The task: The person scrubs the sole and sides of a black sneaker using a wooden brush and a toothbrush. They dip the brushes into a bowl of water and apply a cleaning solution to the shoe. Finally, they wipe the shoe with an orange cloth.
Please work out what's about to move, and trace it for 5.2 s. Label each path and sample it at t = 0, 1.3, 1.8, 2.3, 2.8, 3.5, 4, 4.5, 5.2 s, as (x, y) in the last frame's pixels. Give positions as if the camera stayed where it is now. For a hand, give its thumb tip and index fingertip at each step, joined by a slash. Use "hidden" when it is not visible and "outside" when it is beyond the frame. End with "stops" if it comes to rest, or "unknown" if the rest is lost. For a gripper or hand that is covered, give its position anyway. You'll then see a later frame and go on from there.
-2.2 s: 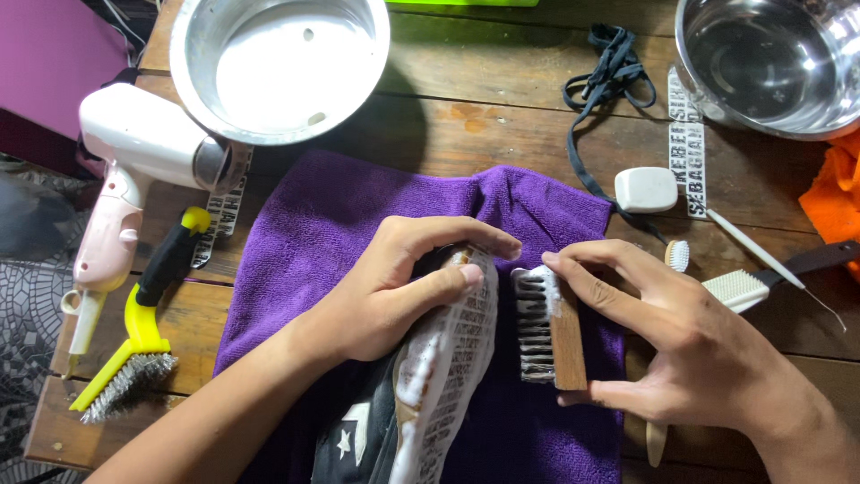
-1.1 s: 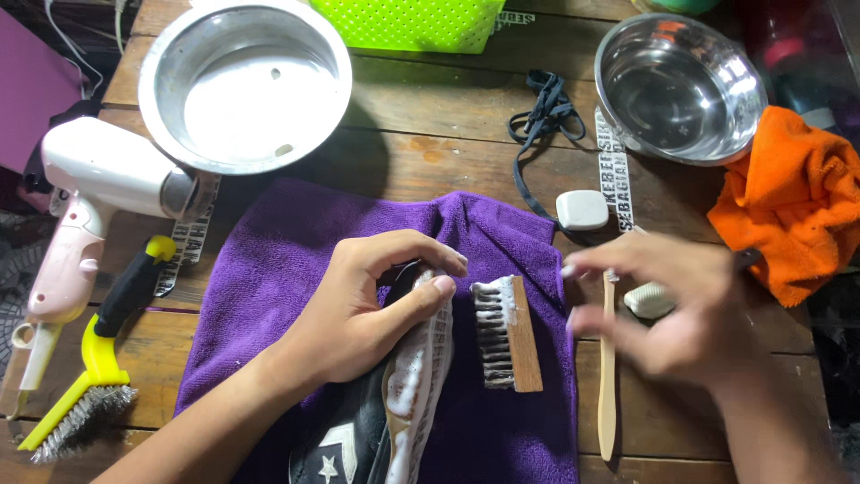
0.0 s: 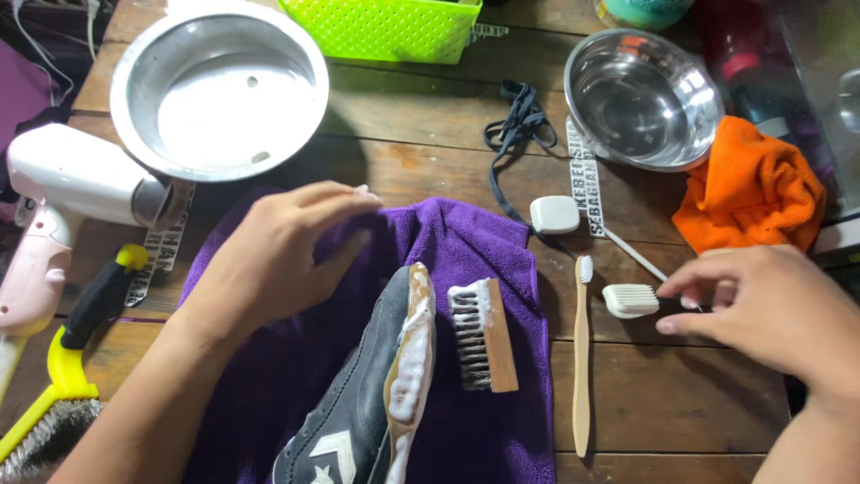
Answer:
black sneaker: (370, 397) (370, 397) (370, 397) (370, 397) (385, 407) (418, 343) (416, 330) (384, 327) (373, 312)
bamboo toothbrush: (582, 358) (582, 358) (582, 358) (582, 358) (582, 358) (590, 352) (636, 283) (475, 148) (275, 98)
left hand: (366, 234)/(386, 211) (358, 300)/(393, 260) (367, 309)/(372, 231) (332, 298)/(372, 212) (409, 281)/(461, 240) (425, 266)/(468, 250) (417, 263)/(465, 259) (401, 280)/(408, 275) (377, 308)/(402, 279)
right hand: (661, 330)/(666, 305) (618, 222)/(621, 223) (632, 226)/(637, 217) (612, 235)/(615, 226) (578, 264)/(590, 252) (570, 345)/(612, 360) (625, 289)/(658, 303) (480, 147)/(480, 180) (296, 112)/(299, 99)

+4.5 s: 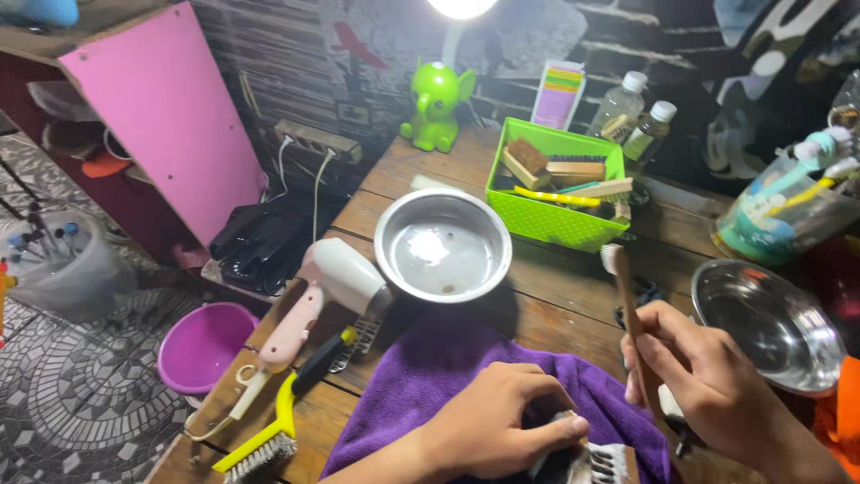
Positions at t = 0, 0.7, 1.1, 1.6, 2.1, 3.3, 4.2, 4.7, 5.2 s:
black sneaker: (558, 460) (541, 444) (528, 462) outside outside outside outside stops
bamboo toothbrush: (637, 339) (486, 262) (483, 259) (532, 279) (621, 337) outside outside outside outside
left hand: (587, 425)/(576, 422) (564, 441)/(560, 423) (555, 438)/(540, 423) (555, 437)/(544, 423) (567, 429)/(553, 423) (584, 426)/(585, 420) (581, 425)/(582, 424) (583, 429)/(585, 425) (587, 431)/(588, 427)
right hand: (636, 337)/(630, 362) (492, 273)/(492, 263) (489, 268)/(495, 270) (541, 293)/(534, 286) (622, 340)/(619, 331) outside outside outside outside

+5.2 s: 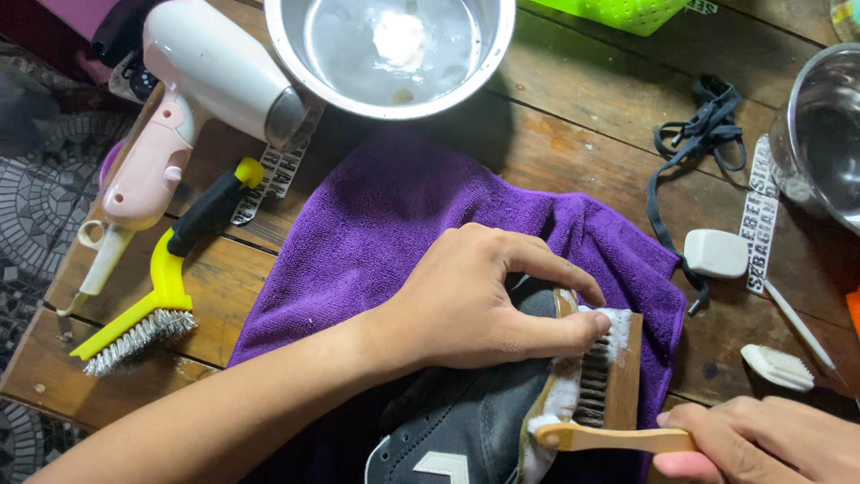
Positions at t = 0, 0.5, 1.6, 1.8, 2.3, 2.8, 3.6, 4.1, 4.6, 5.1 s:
bamboo toothbrush: (658, 440) (662, 424) (656, 423) (651, 424) (649, 443) (649, 436) (674, 397) (681, 383) (683, 365) (670, 339)
left hand: (598, 319)/(597, 302) (601, 315)/(601, 300) (608, 320)/(605, 301) (607, 319)/(607, 301) (612, 323)/(615, 308) (608, 321)/(610, 305) (629, 309)/(617, 302) (627, 306)/(614, 301) (612, 273)/(610, 305) (609, 261)/(614, 302)
right hand: (671, 478)/(649, 432) (664, 445)/(669, 437) (662, 456)/(655, 407) (669, 469)/(646, 416) (646, 451)/(648, 406) (656, 455)/(656, 406) (661, 421)/(667, 382) (664, 407)/(671, 370) (663, 398)/(666, 364) (663, 363)/(665, 342)

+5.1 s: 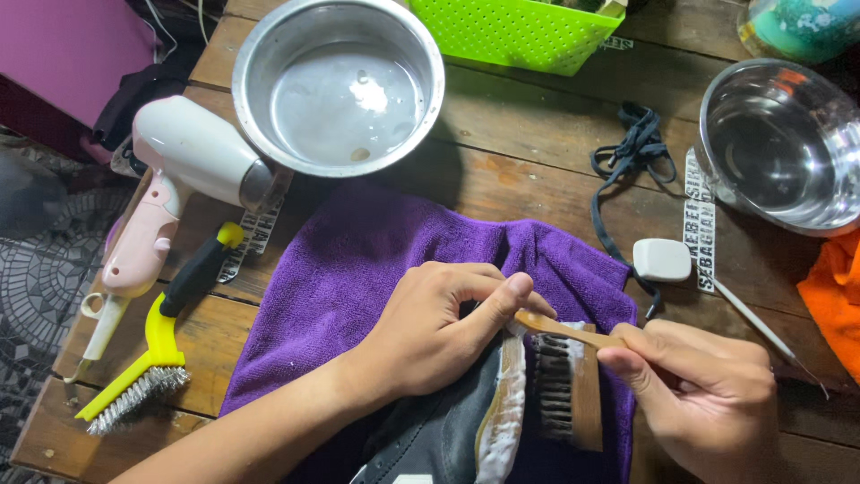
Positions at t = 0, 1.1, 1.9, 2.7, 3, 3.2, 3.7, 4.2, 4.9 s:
black sneaker: (450, 430) (451, 431) (447, 427) (446, 429) (447, 429) (449, 429) (448, 444) (431, 481) outside
bamboo toothbrush: (611, 343) (605, 438) (603, 429) (600, 431) (610, 406) (615, 386) (633, 364) (661, 356) (677, 372)
left hand: (526, 279)/(549, 315) (524, 279)/(546, 314) (528, 280)/(546, 317) (530, 282)/(544, 318) (529, 282)/(544, 318) (527, 282)/(544, 315) (528, 290)/(545, 325) (520, 310)/(535, 332) (537, 412)/(526, 360)
right hand: (606, 366)/(609, 346) (599, 430)/(606, 398) (587, 453)/(605, 420) (588, 440)/(606, 408) (599, 427)/(611, 395) (593, 415)/(604, 381) (630, 378)/(639, 358) (650, 366)/(653, 352) (683, 387)/(676, 383)

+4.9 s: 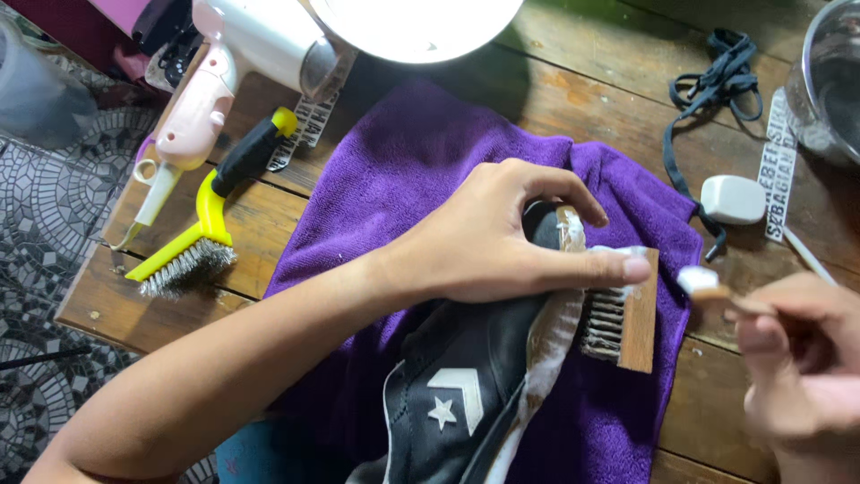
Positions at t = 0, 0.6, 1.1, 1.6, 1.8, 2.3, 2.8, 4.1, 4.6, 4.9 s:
black sneaker: (477, 363) (481, 348) (482, 330) (473, 310) (474, 308) (469, 306) stops
bamboo toothbrush: (746, 307) (758, 310) (745, 310) (625, 341) (608, 364) (605, 367) (616, 352) (616, 336) (607, 370) (606, 398)
left hand: (642, 275)/(607, 253) (630, 286)/(593, 246) (621, 272)/(597, 216) (592, 198)/(555, 185) (592, 197)/(558, 186) (589, 197)/(559, 185) (590, 201)/(561, 187) (589, 203)/(560, 188) stops
right hand: (755, 318)/(740, 320) (758, 322)/(749, 309) (733, 314)/(728, 317) (623, 349)/(620, 326) (601, 364)/(604, 344) (601, 378)/(603, 347) (599, 369)/(607, 345) (603, 348)/(620, 324) (595, 405)/(600, 402) (593, 437)/(595, 408)

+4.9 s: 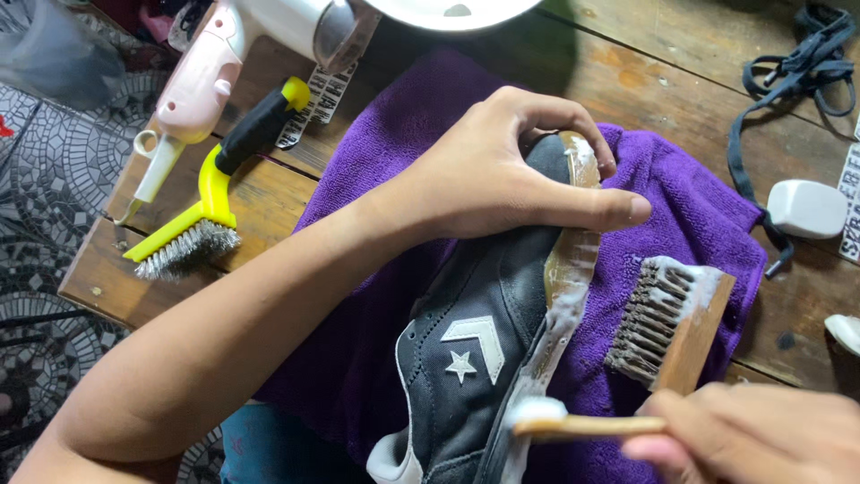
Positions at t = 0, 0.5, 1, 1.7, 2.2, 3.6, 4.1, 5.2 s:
bamboo toothbrush: (638, 426) (619, 454) (599, 483) outside hidden (596, 475) hidden (626, 434)
right hand: (620, 469)/(624, 435) (616, 470)/outside (620, 474)/(637, 462) (606, 453)/(652, 483) (591, 462)/outside (597, 470)/(615, 438) (576, 472)/outside (634, 442)/(648, 404)

